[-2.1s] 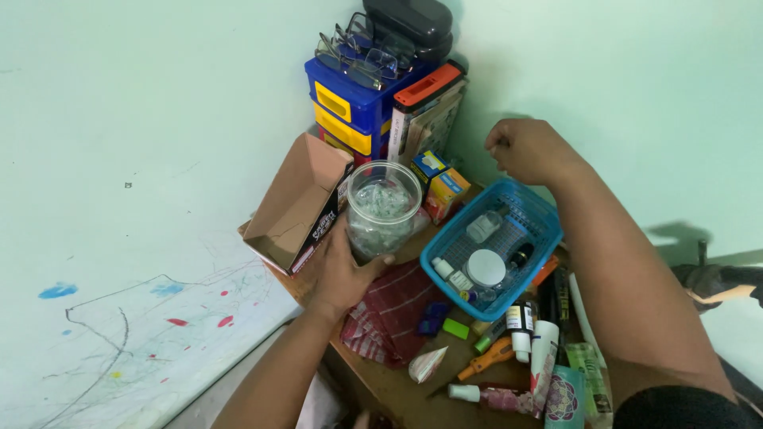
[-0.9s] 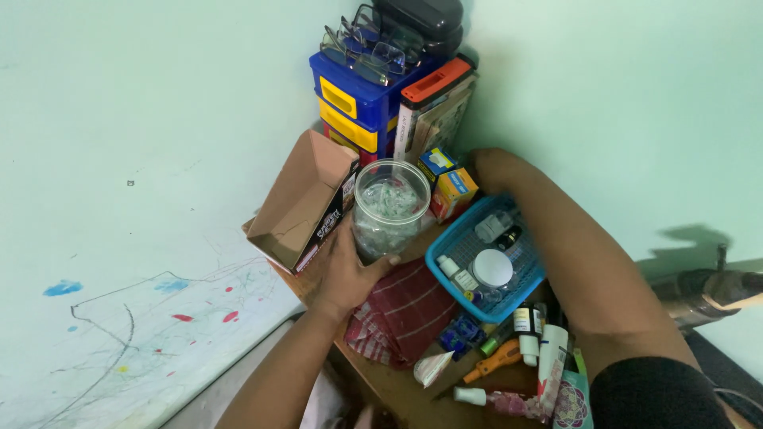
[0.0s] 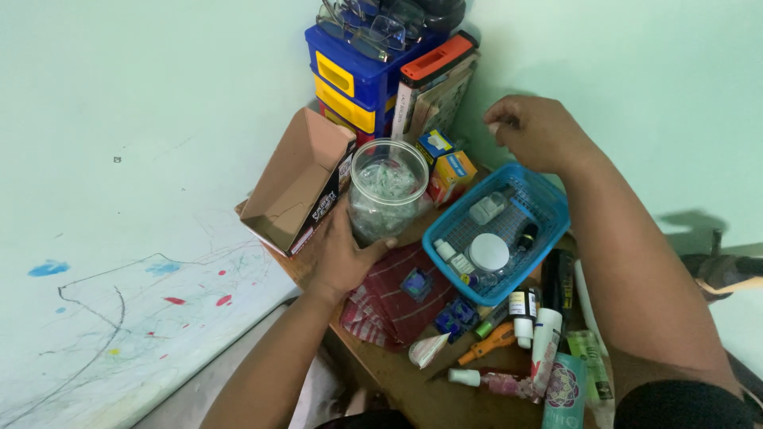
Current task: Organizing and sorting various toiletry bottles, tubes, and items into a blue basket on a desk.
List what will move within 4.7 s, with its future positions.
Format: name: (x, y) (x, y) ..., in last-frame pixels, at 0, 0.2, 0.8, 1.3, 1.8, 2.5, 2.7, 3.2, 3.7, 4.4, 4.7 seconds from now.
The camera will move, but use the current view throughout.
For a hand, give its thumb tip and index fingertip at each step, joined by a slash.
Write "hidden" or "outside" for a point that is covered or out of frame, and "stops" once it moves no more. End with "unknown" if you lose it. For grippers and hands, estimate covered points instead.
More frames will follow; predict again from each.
clear plastic jar: (386, 191) (387, 191) (386, 193) (399, 196) (365, 174) (314, 136) (310, 136) (305, 146) (362, 167) (470, 254) (507, 298)
green jar lid: hidden hidden hidden hidden hidden (363, 216) (367, 216) (377, 216) (488, 129) (495, 254) (530, 295)
left hand: (393, 241)/(357, 187) (393, 240)/(357, 186) (393, 241)/(355, 187) (397, 247)/(358, 189) (368, 236)/(338, 181) (305, 214)/(279, 146) (299, 213)/(273, 151) (278, 218)/(261, 151) (321, 244)/(304, 163) (422, 329)/(426, 235) (468, 390)/(474, 296)
right hand: (489, 138)/(480, 128) (485, 146)/(473, 130) (459, 159)/(455, 150) (421, 162)/(420, 144) (400, 145)/(398, 114) (351, 236)/(354, 218) (368, 226)/(376, 219) (372, 235)/(383, 221) (445, 151)/(487, 95) (475, 325)/(482, 255) (486, 425)/(540, 360)

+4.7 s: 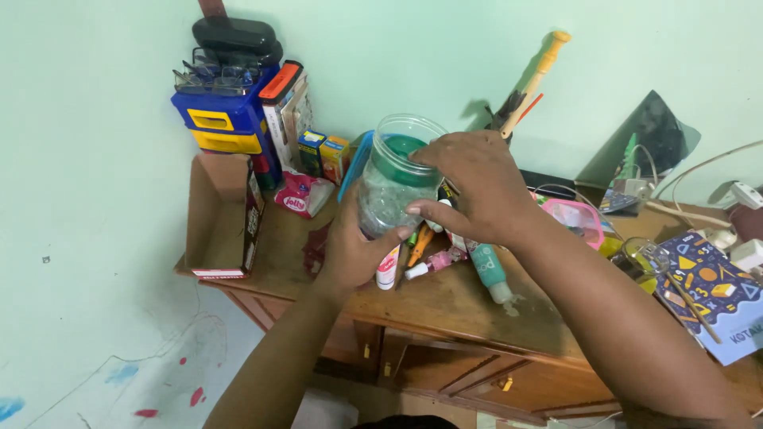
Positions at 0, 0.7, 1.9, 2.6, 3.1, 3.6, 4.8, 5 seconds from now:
clear plastic jar: (399, 176) (402, 73) (327, 120) stops
green jar lid: (405, 156) (402, 56) (326, 112) stops
small white-lidded cream jar: (388, 191) (388, 191) (388, 191) (388, 191) (388, 191) (401, 185) (555, 273) (548, 279)
small clear bottle: (369, 166) (369, 166) (369, 166) hidden hidden (447, 165) (578, 287) (575, 288)
left hand: (406, 229)/(376, 175) (362, 140)/(328, 111) (329, 158)/(333, 143) (392, 164)/(394, 159) (389, 165)/(391, 145) (408, 190)/(409, 161) (547, 290)/(558, 254) (543, 295)/(555, 263)
right hand: (414, 210)/(415, 157) (412, 91)/(421, 69) (325, 117)/(320, 95) (413, 164)/(412, 148) (406, 167)/(411, 147) (444, 154)/(457, 139) (570, 295)/(588, 271) (567, 294)/(594, 268)

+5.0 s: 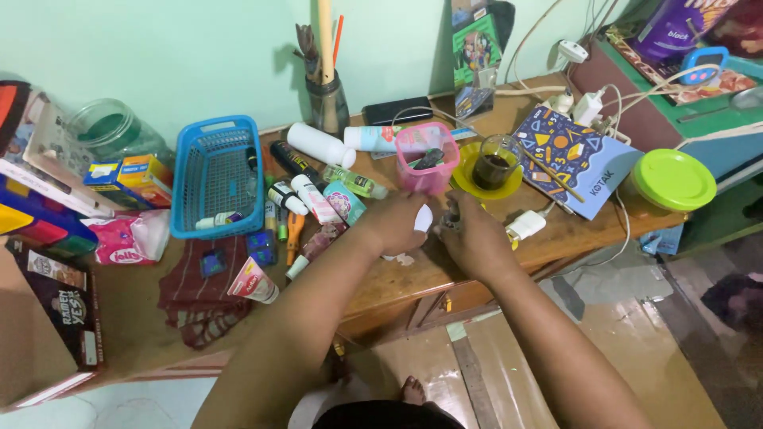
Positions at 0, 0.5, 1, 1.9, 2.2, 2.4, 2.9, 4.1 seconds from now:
small white-lidded cream jar: (422, 219) (411, 221) (398, 223) stops
small white dropper bottle: (213, 220) (213, 220) (224, 209) (250, 184) (297, 180) (384, 173) (486, 225) (464, 233)
slim clear vial with yellow label: (236, 217) hidden hidden hidden hidden hidden (241, 160) (434, 244)
left hand: (421, 237)/(423, 201) (308, 195)/(304, 168) (252, 227)/(246, 210) (254, 163)/(260, 168) (254, 186)/(249, 189) (254, 202)/(249, 195) (244, 178)/(255, 155) (427, 258)/(438, 236)
right hand: (439, 230)/(454, 194) (338, 213)/(336, 185) (281, 232)/(282, 214) (254, 221)/(261, 180) (308, 195)/(317, 171) (390, 184)/(409, 164) (486, 224)/(508, 211) (451, 247)/(474, 227)

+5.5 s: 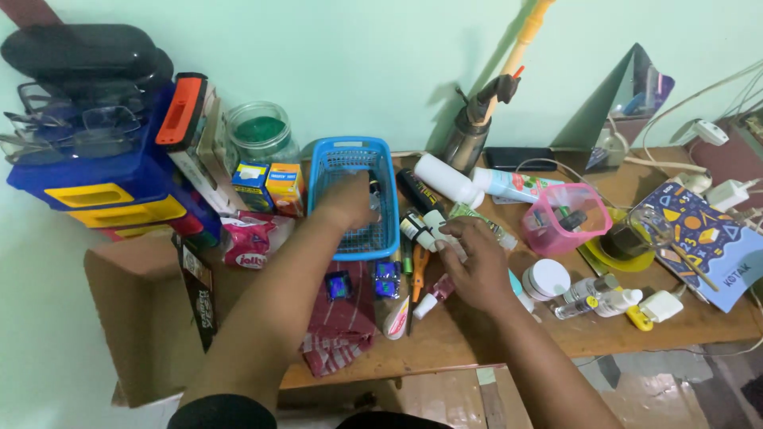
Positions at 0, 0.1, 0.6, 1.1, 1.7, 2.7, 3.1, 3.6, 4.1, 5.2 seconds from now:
blue plastic basket: (353, 198) (353, 198) (353, 198) (353, 198) (353, 198) (353, 198) (353, 198) (353, 198) (353, 197) (348, 183)
small dark bottle with black cap: (373, 185) (373, 185) (373, 182) (373, 179) (518, 272) (569, 352) (561, 339) (554, 329) (554, 329) hidden
tiny clear glass pot: hidden hidden hidden hidden hidden (505, 339) (513, 330) (507, 319) stops
light blue Herborist lotion tube: (515, 186) (515, 186) (515, 186) (515, 186) (515, 186) (515, 186) (515, 186) (515, 186) (515, 186) (472, 170)
left hand: (377, 220)/(365, 182) (374, 229)/(367, 193) (379, 207)/(377, 166) (372, 190)/(378, 173) (529, 303)/(551, 280) (522, 347)/(518, 337) (516, 330)/(519, 320) (510, 239)/(511, 226) (409, 212)/(404, 197) (396, 238)/(396, 220)
right hand: (443, 247)/(445, 231) (442, 242)/(444, 227) (430, 234)/(435, 217) (465, 241)/(471, 223) (528, 287)/(522, 259) (558, 356)/(569, 332) (546, 346)/(571, 322) (569, 346)/(594, 330) (455, 321)/(459, 291) (488, 181)/(484, 164)

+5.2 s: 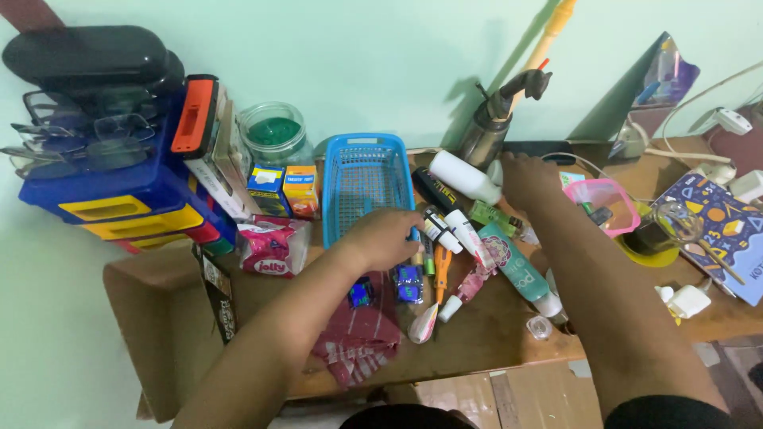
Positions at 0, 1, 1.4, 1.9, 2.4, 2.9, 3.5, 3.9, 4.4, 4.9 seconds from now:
blue plastic basket: (368, 191) (365, 212) (365, 212) (365, 212) (365, 212) (368, 213) (374, 202) (370, 203) (378, 200) (378, 202)
light blue Herborist lotion tube: (497, 174) (433, 159) (382, 145) (421, 176) (421, 154) (337, 146) (349, 144) stops
white plastic bottle: (464, 178) (464, 178) (464, 178) (464, 178) (464, 178) (464, 178) (463, 178) (463, 178) (470, 176) (472, 164)
left hand: (421, 250)/(420, 230) (399, 217)/(411, 193) (363, 226)/(368, 180) (400, 228)/(410, 196) (373, 210)/(360, 182) (380, 278)/(373, 271) (398, 259)/(390, 244) (415, 229)/(407, 216) (389, 240)/(383, 230) (387, 241)/(390, 227)
right hand: (513, 186)/(508, 167) (415, 219)/(384, 193) (401, 181)/(422, 134) (483, 147)/(454, 149) (418, 168)/(422, 134) (348, 156)/(351, 130) (416, 144)/(420, 118) (481, 181)/(489, 163) (488, 201)/(497, 180) (485, 163)/(488, 130)

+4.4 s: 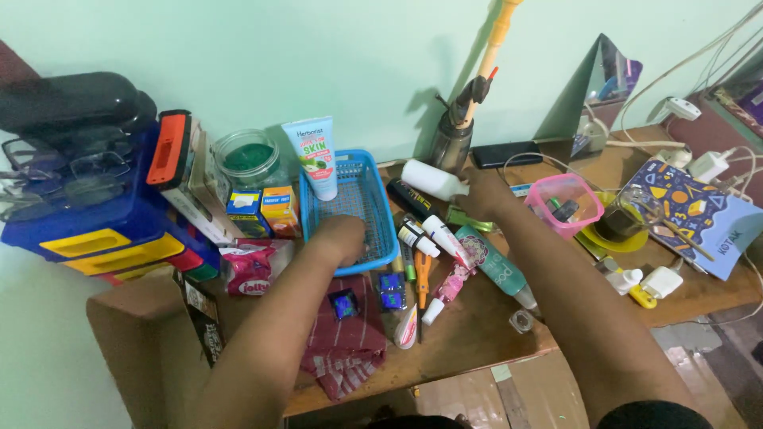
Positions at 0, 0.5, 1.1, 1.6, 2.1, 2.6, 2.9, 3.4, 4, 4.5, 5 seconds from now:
white plastic bottle: (434, 181) (425, 167) (343, 166) stops
teal bottle with flower print: (496, 266) (496, 266) (496, 266) (496, 266) (496, 266) (478, 261) (487, 256) (473, 229) (383, 180) (321, 189) (307, 190)
left hand: (365, 249)/(358, 241) (363, 251)/(365, 237) (365, 254)/(355, 247) (364, 252)/(359, 243) (368, 243)/(356, 239) (403, 220)/(395, 210) (399, 238)/(395, 223) (432, 230)/(439, 179) (391, 223)/(372, 182) (325, 224)/(313, 206) (328, 228)/(317, 216)
right hand: (454, 202)/(460, 182) (440, 165)/(438, 135) (348, 165)/(348, 138) (359, 163)/(358, 133) (449, 182)/(445, 167) (480, 286)/(476, 235) (480, 268)/(481, 219) (465, 209)/(441, 196) (391, 188)/(390, 141) (328, 191)/(327, 153) (319, 196)/(317, 149)

